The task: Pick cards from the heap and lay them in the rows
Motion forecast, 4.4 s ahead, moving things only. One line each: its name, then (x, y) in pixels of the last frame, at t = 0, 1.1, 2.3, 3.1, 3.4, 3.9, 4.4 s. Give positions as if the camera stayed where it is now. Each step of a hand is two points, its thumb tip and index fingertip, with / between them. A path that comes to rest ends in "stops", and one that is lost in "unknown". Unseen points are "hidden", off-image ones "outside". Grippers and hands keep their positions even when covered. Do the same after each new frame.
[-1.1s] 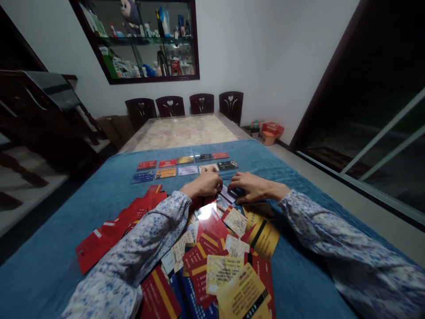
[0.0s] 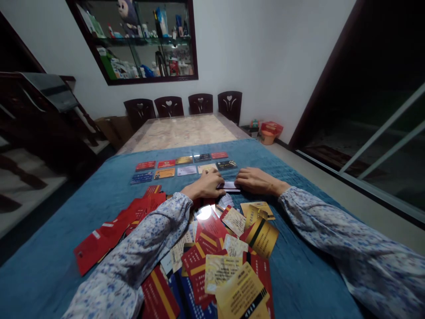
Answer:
pale lavender card: (230, 186) (229, 185) (227, 175) (227, 180) (228, 180) (229, 180) (228, 176)
left hand: (224, 193)/(221, 191) (225, 192)/(219, 193) (216, 178)/(223, 178) (219, 182)/(223, 177) (220, 186)/(223, 179) (222, 189)/(222, 178) (220, 186)/(219, 178)
right hand: (238, 184)/(237, 187) (236, 192)/(232, 187) (234, 173)/(230, 172) (236, 184)/(229, 174) (237, 186)/(230, 175) (237, 185)/(230, 173) (234, 183)/(230, 172)

